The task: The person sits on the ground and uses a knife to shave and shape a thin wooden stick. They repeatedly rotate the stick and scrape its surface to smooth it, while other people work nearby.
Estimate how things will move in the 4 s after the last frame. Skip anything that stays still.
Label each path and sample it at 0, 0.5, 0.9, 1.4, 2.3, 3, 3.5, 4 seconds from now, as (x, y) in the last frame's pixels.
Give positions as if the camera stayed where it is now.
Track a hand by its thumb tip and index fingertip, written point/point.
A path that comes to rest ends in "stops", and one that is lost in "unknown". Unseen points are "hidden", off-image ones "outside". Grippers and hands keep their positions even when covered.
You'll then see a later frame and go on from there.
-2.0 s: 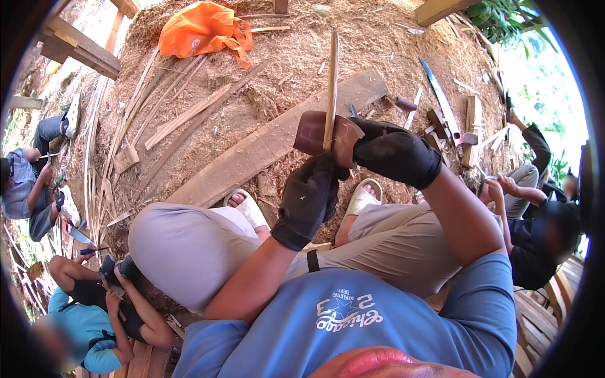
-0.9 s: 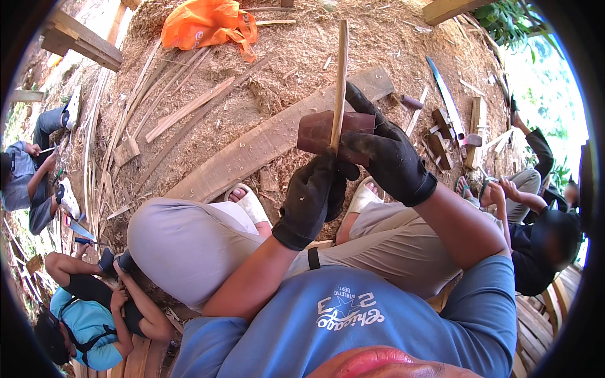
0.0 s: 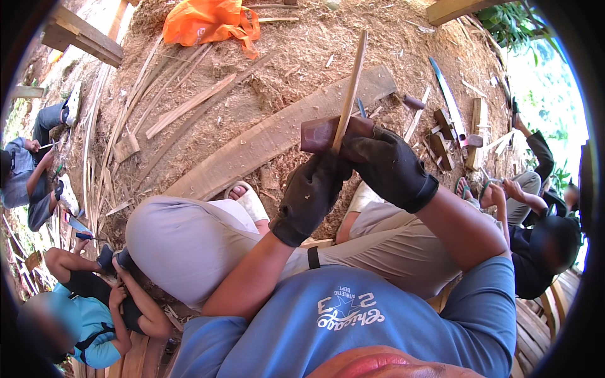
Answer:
thin wooden stick: (349, 104) (357, 110) (367, 114) (361, 111) (374, 119) (361, 118) (366, 124) (373, 125)
piece of dark red sandpaper: (336, 135) (343, 141) (358, 122) (351, 129) (388, 89) (360, 119) (362, 126) (386, 97)
left hand: (330, 151)/(346, 164) (344, 169)/(347, 167) (339, 175)/(348, 156) (350, 163)/(353, 165) (357, 168)/(358, 174) (345, 167)/(349, 178) (350, 175)/(355, 184) (352, 172)/(356, 186)
right hand: (357, 146)/(323, 133) (355, 159)/(334, 150) (356, 139)/(351, 133) (349, 163)/(342, 152) (377, 102)/(374, 104) (356, 131)/(352, 136) (350, 140)/(348, 139) (374, 113)/(367, 114)

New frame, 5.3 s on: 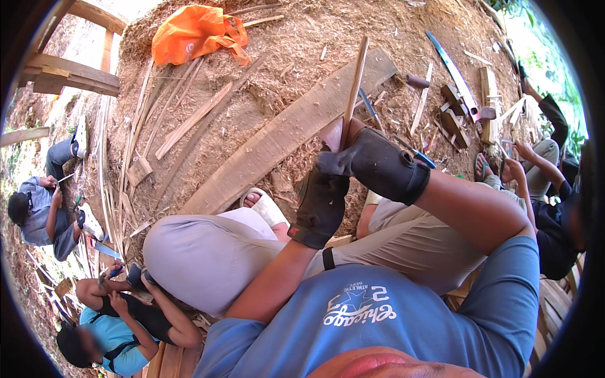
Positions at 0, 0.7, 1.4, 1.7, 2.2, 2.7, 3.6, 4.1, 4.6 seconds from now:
thin wooden stick: (350, 109) (338, 104) (338, 111) (349, 113) (349, 119) (357, 116) (347, 116) (349, 124) (346, 125)
piece of dark red sandpaper: (340, 135) (341, 125) (337, 127) (335, 126) (345, 137) (350, 140) (347, 141) (355, 124) (365, 106)
left hand: (342, 174)/(345, 168) (334, 169)/(334, 157) (333, 171)/(331, 158) (326, 167)/(323, 156) (324, 171)/(318, 139) (329, 178)/(338, 155) (335, 164)/(334, 161) (323, 174)/(327, 172) (308, 176)/(314, 177)
right hand: (319, 154)/(316, 148) (337, 136)/(331, 134) (332, 147)/(334, 145) (332, 111)/(331, 143) (354, 126)/(343, 137) (343, 121)/(344, 137) (348, 115)/(346, 126) (363, 111)/(358, 124) (373, 97)/(361, 114)

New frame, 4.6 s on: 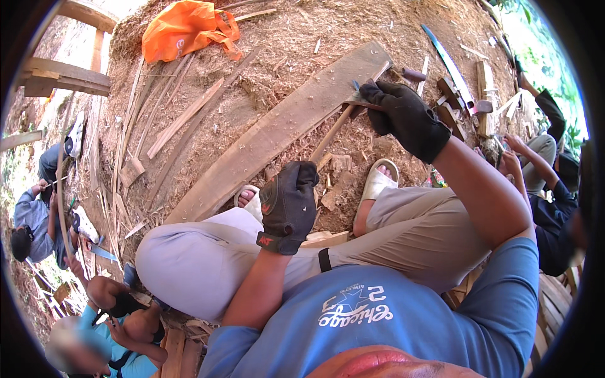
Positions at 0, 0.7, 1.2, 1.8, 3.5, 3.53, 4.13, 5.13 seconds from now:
thin wooden stick: (342, 119) (343, 114) (347, 110) (361, 106) (352, 109) (352, 112) (357, 132) (346, 61)
piece of dark red sandpaper: (361, 99) (368, 82) (368, 89) (357, 121) (338, 155) (339, 158) (345, 172) (276, 49)
left hand: (303, 172)/(309, 174) (308, 165)/(310, 171) (314, 165)/(316, 168) (323, 164)/(322, 168) (328, 185)/(328, 149) (330, 185)/(331, 151) (337, 194)/(349, 194) (263, 48)/(277, 58)
right hand: (369, 90)/(357, 107) (380, 71)/(364, 87) (377, 94)/(366, 101) (372, 111)/(355, 119) (341, 166)/(355, 171) (342, 170)/(353, 172) (363, 112)/(348, 112) (356, 59)/(332, 75)

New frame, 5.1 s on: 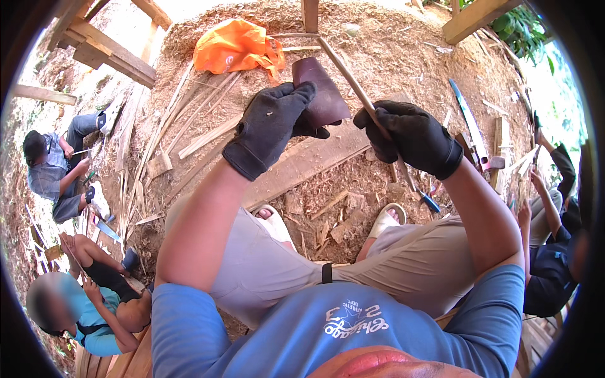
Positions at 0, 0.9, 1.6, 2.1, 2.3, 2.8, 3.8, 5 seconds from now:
thin wooden stick: (372, 113) (326, 139) (289, 174) (286, 169) (285, 167) (293, 145) (319, 133) (326, 125)
piece of dark red sandpaper: (320, 93) (331, 99) (347, 132) (338, 118) (340, 117) (362, 92) (359, 98) (361, 83)
left hand: (309, 91)/(318, 100) (321, 100)/(319, 102) (330, 122)/(335, 122) (316, 105)/(320, 100) (318, 108)/(319, 102) (315, 107)/(322, 105) (330, 140)/(343, 129) (341, 121)/(354, 122)
right hand: (381, 113)/(360, 123) (339, 134)/(328, 138) (363, 112)/(353, 111) (374, 99)/(359, 87) (368, 95)/(360, 85) (375, 92)/(366, 87) (380, 96)/(355, 85) (383, 104)/(355, 78)

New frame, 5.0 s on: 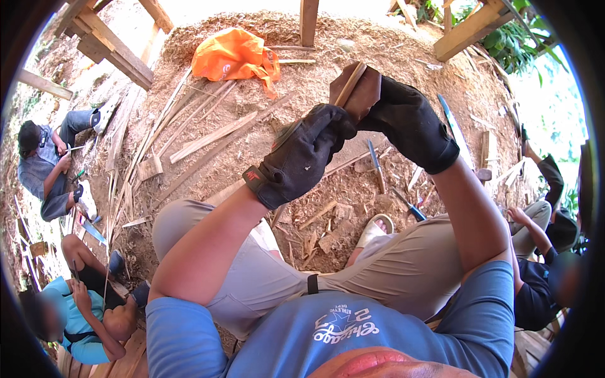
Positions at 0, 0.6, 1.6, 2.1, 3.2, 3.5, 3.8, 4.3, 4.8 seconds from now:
thin wooden stick: (321, 130) (342, 142) (349, 126) (338, 105) (363, 111) (363, 113) (357, 109) (355, 108) (358, 103)
piece of dark red sandpaper: (355, 92) (358, 91) (360, 126) (346, 136) (388, 80) (391, 83) (380, 79) (373, 69) (373, 78)
left hand: (335, 127)/(347, 128) (353, 144)/(363, 127) (335, 145)/(343, 136) (339, 121)/(338, 127) (350, 139)/(356, 156) (347, 140)/(349, 156) (339, 141)/(337, 144) (342, 145)/(339, 147) (349, 143)/(349, 150)
right hand: (376, 111)/(350, 87) (370, 80)/(357, 89) (368, 83)/(350, 94) (338, 121)/(325, 117) (441, 71)/(394, 55) (437, 73)/(388, 62) (417, 82)/(376, 74) (390, 85)/(368, 60) (410, 76)/(366, 66)

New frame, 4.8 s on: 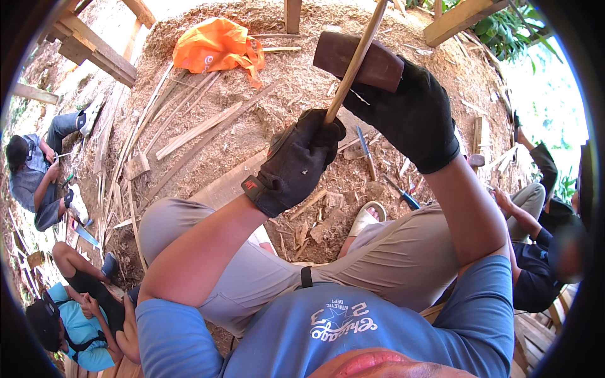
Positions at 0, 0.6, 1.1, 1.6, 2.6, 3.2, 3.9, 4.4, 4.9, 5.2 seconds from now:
thin wooden stick: (344, 88) (351, 98) (354, 105) (370, 139) (358, 153) (371, 159) (352, 157) (367, 160) (352, 154) (358, 153)
piece of dark red sandpaper: (358, 61) (354, 71) (354, 71) (375, 87) (352, 138) (372, 121) (347, 141) (383, 112) (351, 141) (368, 118)
left hand: (335, 131)/(336, 138) (340, 146)/(342, 147) (340, 141)/(352, 151) (350, 175)/(356, 194) (345, 188)/(351, 204) (351, 196)/(356, 211) (335, 200)/(337, 195) (336, 204)/(338, 198) (338, 193)/(334, 197) (343, 191)/(348, 205)
right hand: (400, 58)/(351, 49) (381, 70)/(351, 67) (375, 68)/(347, 70) (387, 80)/(366, 93) (365, 122)/(354, 140) (380, 116)/(363, 129) (362, 128)/(353, 145) (385, 109)/(376, 126) (367, 123)/(357, 136) (384, 110)/(372, 121)

